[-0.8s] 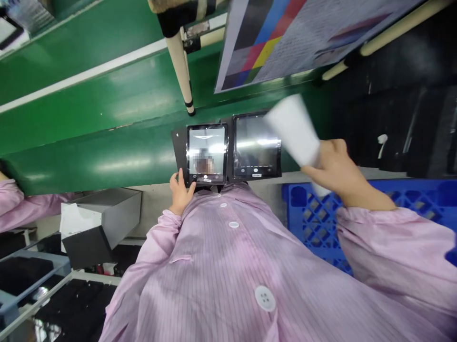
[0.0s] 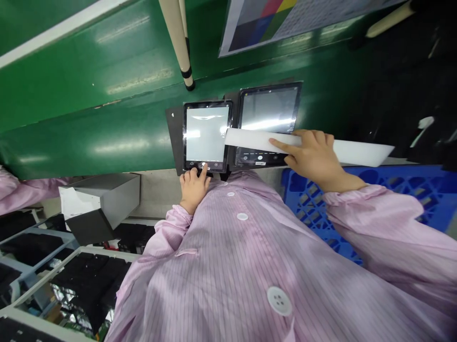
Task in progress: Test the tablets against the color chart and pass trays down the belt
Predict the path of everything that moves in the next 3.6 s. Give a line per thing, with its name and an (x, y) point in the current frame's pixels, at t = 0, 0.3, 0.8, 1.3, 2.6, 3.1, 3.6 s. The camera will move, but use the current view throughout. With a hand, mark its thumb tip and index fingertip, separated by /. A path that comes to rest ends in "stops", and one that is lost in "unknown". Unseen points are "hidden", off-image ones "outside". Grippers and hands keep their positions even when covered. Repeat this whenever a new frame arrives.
white foam strip: (308, 147) (308, 147) (338, 164) (337, 167) (327, 117) stops
left hand: (208, 179)/(206, 165) (218, 180)/(221, 167) (251, 171)/(259, 159) (250, 171)/(257, 161) (184, 153)/(178, 148) (187, 146)/(185, 149) (191, 150)/(190, 143)
right hand: (286, 151)/(271, 141) (284, 152)/(270, 142) (319, 169)/(320, 152) (318, 170)/(318, 152) unknown

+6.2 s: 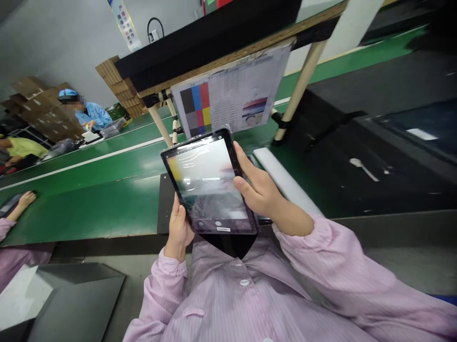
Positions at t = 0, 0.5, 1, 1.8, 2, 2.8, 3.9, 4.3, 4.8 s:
black tablet: (209, 184) (177, 198) stops
black tablet: hidden (239, 189) (248, 183) (225, 148) (226, 149) (229, 165) (233, 184) stops
left hand: (183, 203)/(175, 188) (159, 197)/(158, 193) (232, 199)/(218, 184) (230, 198)/(184, 172) (229, 195)/(184, 173) (194, 185)/(186, 173) (170, 205)/(173, 196) (176, 203)/(178, 195) (181, 207)/(187, 197)
right hand: (234, 176)/(232, 141) (250, 177)/(253, 161) (261, 170)/(264, 159) (268, 145)/(240, 146) (268, 145)/(239, 149) (279, 150)/(263, 118) (232, 186)/(224, 183) (256, 183)/(246, 189) (266, 183)/(252, 183)

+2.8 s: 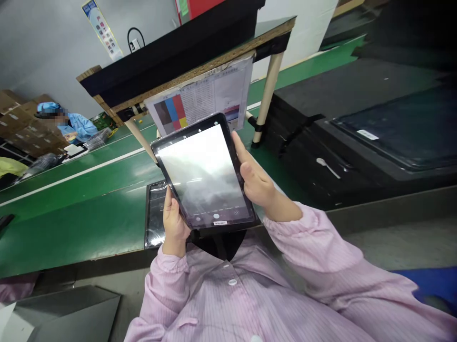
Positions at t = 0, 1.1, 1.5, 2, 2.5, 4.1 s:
black tablet: (204, 177) (216, 192) stops
black tablet in plastic film: (403, 128) (403, 128) (403, 128) (403, 128) (403, 128) (433, 80)
left hand: (174, 198)/(167, 185) (155, 218)/(159, 208) (161, 216)/(164, 206) (167, 219)/(173, 207) (251, 210)/(261, 201) (368, 133)/(375, 109)
right hand: (243, 163)/(230, 131) (214, 194)/(208, 191) (236, 188)/(229, 194) (243, 189)/(232, 189) (365, 165)/(401, 134) outside

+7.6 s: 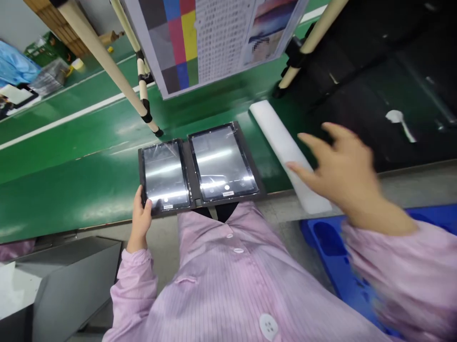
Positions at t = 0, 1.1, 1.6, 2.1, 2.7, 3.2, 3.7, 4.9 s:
white foam strip: (287, 154) (238, 160) (235, 160) (233, 161) (335, 181) (337, 177) (321, 173) (298, 157)
left hand: (150, 198)/(142, 185) (170, 218)/(170, 204) (171, 214)/(169, 200) (172, 220)/(173, 207) (225, 205)/(227, 191) (231, 204)/(231, 190) (220, 209)/(221, 198) (175, 216)/(177, 203)
right hand: (282, 162)/(294, 141) (245, 163)/(238, 161) unknown

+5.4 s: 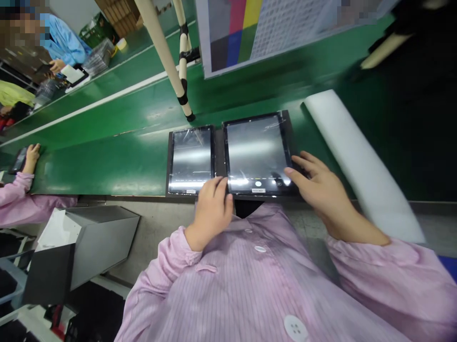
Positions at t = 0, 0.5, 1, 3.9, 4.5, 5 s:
black tablet: (192, 161) (192, 161) (192, 161) (191, 161) (285, 72) (278, 73)
black tablet: (257, 155) (274, 153) (283, 106) (305, 195) stops
left hand: (227, 194)/(226, 177) (250, 163)/(248, 162) (262, 179)/(203, 141) unknown
right hand: (284, 170)/(287, 160) (306, 136)/(298, 141) (398, 120)/(307, 117) (209, 155)/(218, 141) (409, 75)/(288, 100) (397, 82)/(288, 102)

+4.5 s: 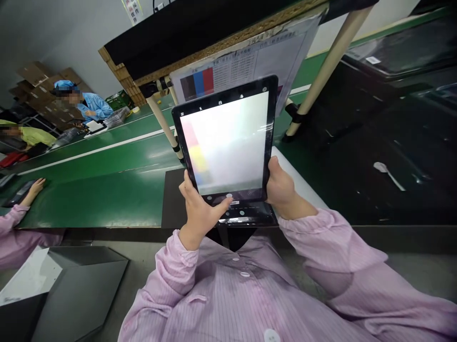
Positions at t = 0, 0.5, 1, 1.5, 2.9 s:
black tablet: (227, 144) (225, 144) (224, 149) (214, 176) (187, 194)
left hand: (232, 196)/(185, 170) (236, 198)/(183, 172) (204, 189)/(185, 170) (185, 196)/(183, 181) (190, 204)/(195, 197)
right hand: (271, 153)/(236, 156) (270, 155)/(237, 157) (268, 156)/(236, 156) (241, 159)/(238, 126) (248, 190)/(242, 187)

